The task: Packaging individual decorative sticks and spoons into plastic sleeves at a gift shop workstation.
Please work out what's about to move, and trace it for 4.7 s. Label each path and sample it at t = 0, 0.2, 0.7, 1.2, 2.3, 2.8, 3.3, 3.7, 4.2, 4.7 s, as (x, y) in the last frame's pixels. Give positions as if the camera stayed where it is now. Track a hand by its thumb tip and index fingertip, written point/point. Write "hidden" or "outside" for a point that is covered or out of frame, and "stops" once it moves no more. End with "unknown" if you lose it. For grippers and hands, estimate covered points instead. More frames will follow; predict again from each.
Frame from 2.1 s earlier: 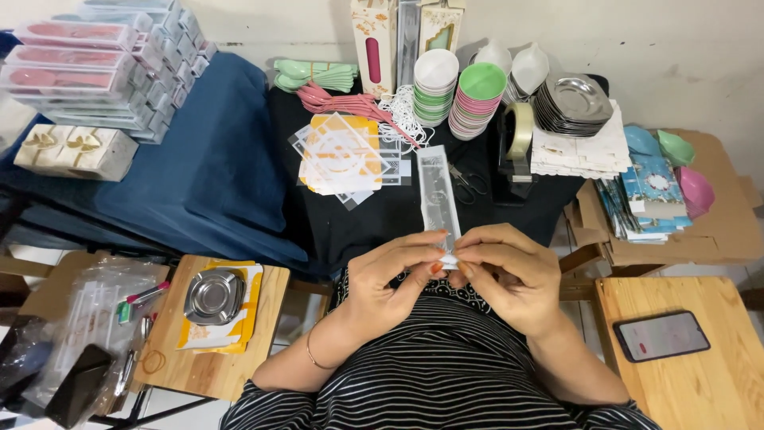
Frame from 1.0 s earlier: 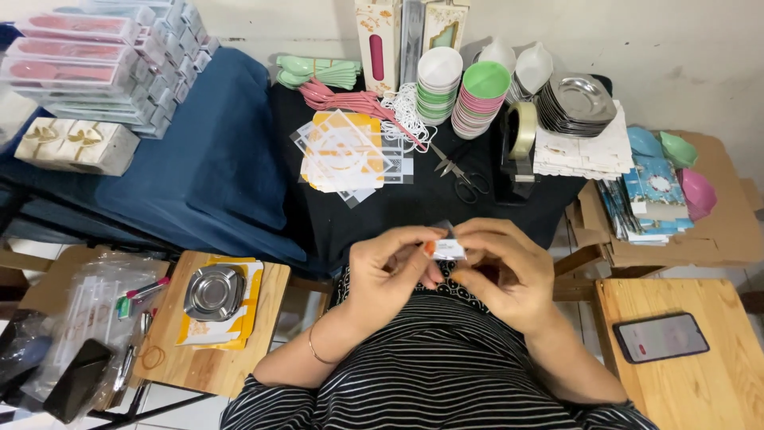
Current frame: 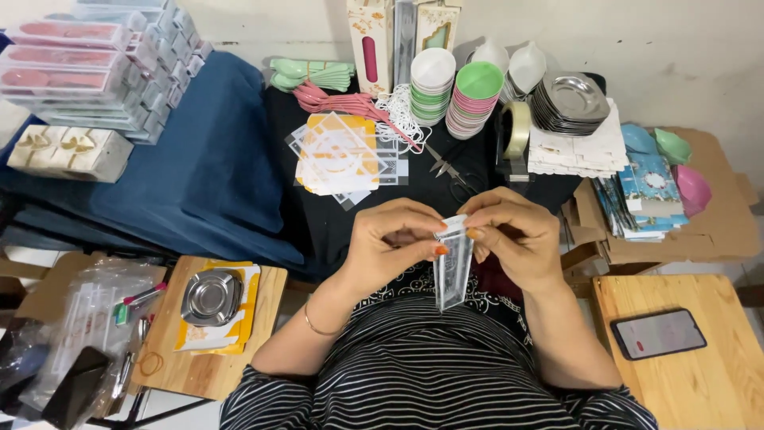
clear plastic sleeve box: (452, 265) (451, 263) (446, 225) (451, 192) (441, 166) (449, 169) (450, 158) (447, 118) (446, 100) (445, 110)
piece of clear tape: hidden hidden hidden hidden (519, 160) (522, 182) (521, 206) (500, 177) (484, 161) (481, 156)
left hand: (442, 242)/(445, 222) (435, 231)/(443, 220) (430, 201)/(438, 191) (442, 178)/(442, 164) (425, 157)/(422, 144) (432, 160)/(430, 147) (439, 157)/(438, 144) (458, 141)/(465, 137) (463, 121)/(467, 132) (469, 122)/(473, 131)
right hand: (471, 226)/(467, 222) (469, 222)/(468, 220) (468, 196)/(463, 194) (464, 169)/(458, 164) (531, 165)/(525, 177) (523, 191)/(526, 193) (520, 201)/(525, 198) (510, 184)/(516, 134) (487, 158)/(500, 103) (484, 151)/(494, 107)

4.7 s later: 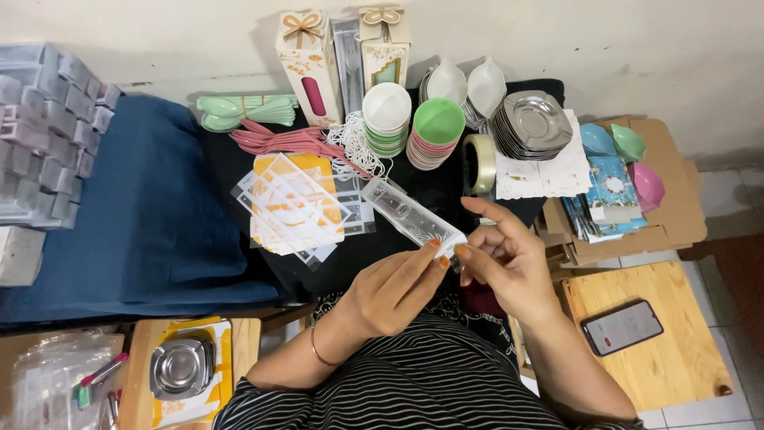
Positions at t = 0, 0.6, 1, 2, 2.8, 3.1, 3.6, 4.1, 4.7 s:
clear plastic sleeve box: (413, 219) (425, 228) (436, 238) (432, 227) (412, 239) (401, 231) (374, 260) (388, 288) (386, 300)
left hand: (444, 253)/(450, 261) (439, 251)/(445, 248) (437, 254)/(441, 247) (387, 219)/(384, 210) (381, 259)/(384, 228) (365, 252)/(379, 244) (380, 282)/(387, 249) (399, 292)/(415, 263) (413, 299)/(395, 272)
right hand: (460, 248)/(464, 199) (452, 249)/(461, 196) (448, 244)/(451, 210) (431, 240)/(450, 176) (449, 248)/(436, 204) (445, 218)/(442, 185) (393, 259)/(386, 223) (414, 271)/(409, 230) (433, 307)/(439, 273)

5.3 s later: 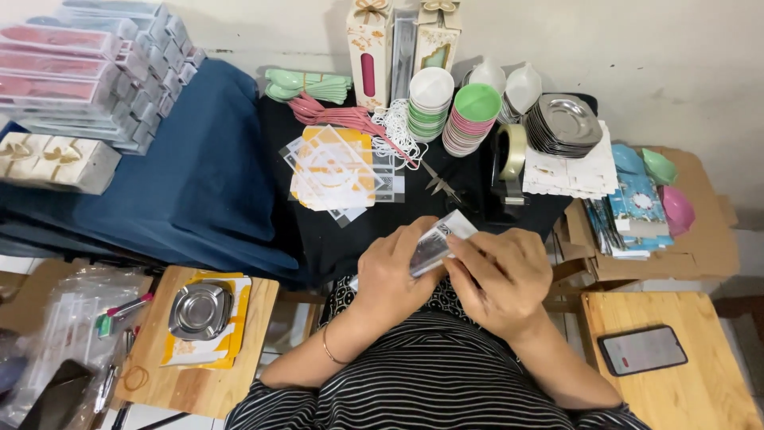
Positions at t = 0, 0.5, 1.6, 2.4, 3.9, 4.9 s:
clear plastic sleeve box: (424, 252) (426, 273) (430, 276) (430, 272) (431, 266) (421, 271)
left hand: (447, 253)/(434, 222) (455, 292)/(446, 249) (456, 293)/(447, 252) (453, 282)/(439, 240) (458, 299)/(434, 239) (455, 296)/(435, 247)
right hand: (451, 250)/(449, 243) (467, 264)/(444, 264) (467, 268)/(461, 273) (459, 277)/(456, 269) (459, 269)/(452, 266) (452, 268)/(453, 267)

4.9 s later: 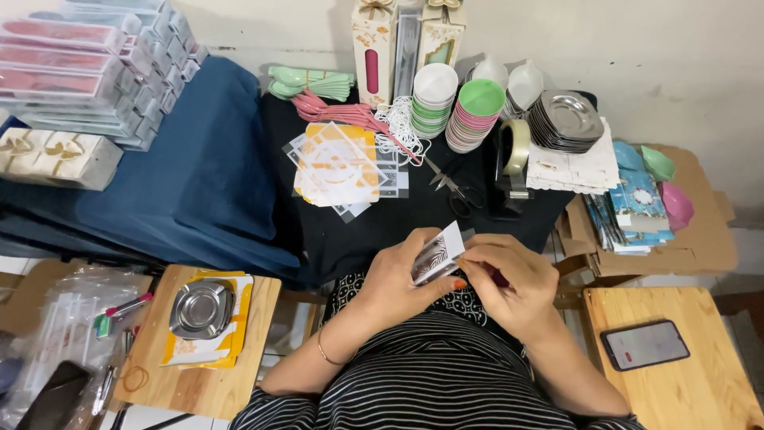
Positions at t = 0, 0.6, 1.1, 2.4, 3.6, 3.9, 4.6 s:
clear plastic sleeve box: (430, 259) (428, 261) (430, 260) (428, 263) (424, 291) (428, 297) (423, 301)
left hand: (464, 284)/(443, 237) (462, 276)/(440, 231) (461, 280)/(440, 232) (464, 278)/(441, 235) (442, 295)/(463, 273) (431, 289)/(464, 288) (423, 264)/(469, 287)
right hand: (462, 254)/(463, 253) (462, 260)/(462, 254) (468, 259)/(466, 249) (471, 261)/(463, 260) (487, 275)/(477, 267) (486, 259)/(479, 249) (458, 271)/(464, 262)

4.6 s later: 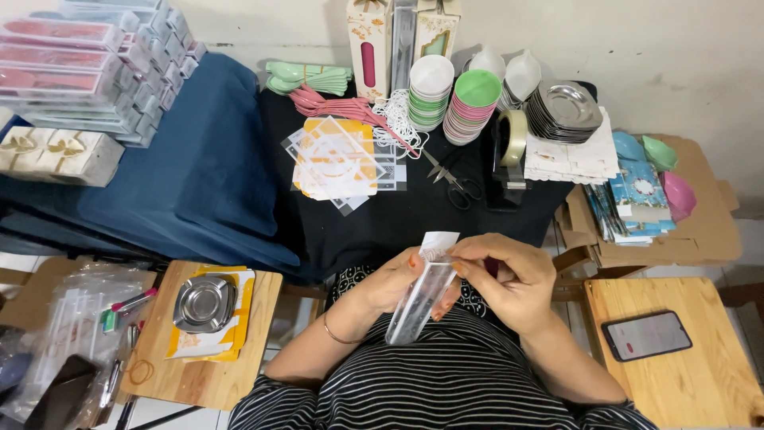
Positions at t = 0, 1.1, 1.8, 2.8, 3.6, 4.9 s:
clear plastic sleeve box: (421, 293) (427, 203) (403, 190) stops
bundle of pink spoons and chopsticks: (337, 107) (337, 107) (332, 98) (338, 85) (364, 157) (397, 207)
left hand: (420, 255)/(466, 277) (414, 221)/(418, 203) (370, 167)/(369, 151) (369, 156)/(360, 135) (377, 143)/(380, 134) (418, 218)/(420, 215)
right hand: (453, 260)/(459, 251) (450, 179)/(446, 176) (382, 121)/(384, 116) (349, 108)/(353, 94) (387, 145)/(383, 131) (423, 169)/(425, 171)

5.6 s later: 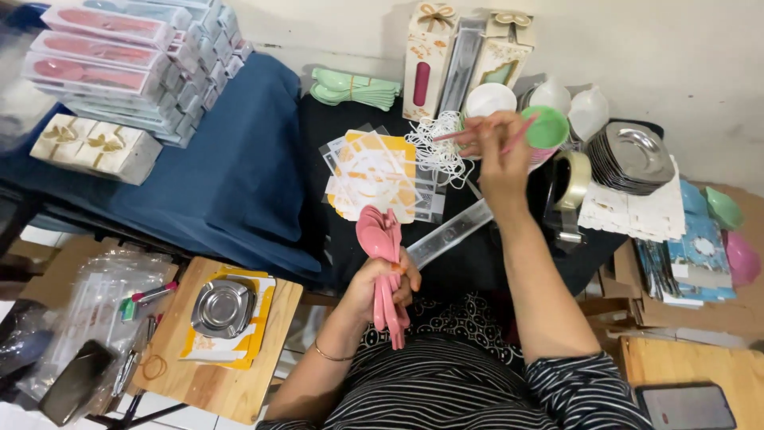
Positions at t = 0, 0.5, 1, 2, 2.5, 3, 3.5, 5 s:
bundle of pink spoons and chopsticks: (384, 272) (369, 265) (365, 259) (420, 279) (429, 298) (412, 289) (387, 274) (428, 291)
pink chopstick: (518, 135) (535, 113) (462, 101) (451, 162) stops
pink chopstick: (463, 133) (450, 169) (434, 180) stops
pink spoon: hidden hidden hidden (422, 264) (504, 184) (438, 171) (446, 173) (446, 173)
left hand: (398, 268)/(403, 268) (381, 258)/(387, 260) (376, 252)/(381, 254) (444, 278)/(438, 277) (450, 307)/(452, 298) (428, 296)/(441, 283) (407, 282)/(424, 253) (449, 283)/(451, 283)
right hand: (486, 123)/(488, 126) (501, 105)/(499, 104) (457, 108)/(448, 114) (427, 247)/(429, 241) (529, 140)/(523, 141) (451, 195)/(448, 188) (437, 308)/(428, 296) (455, 261)/(445, 272)

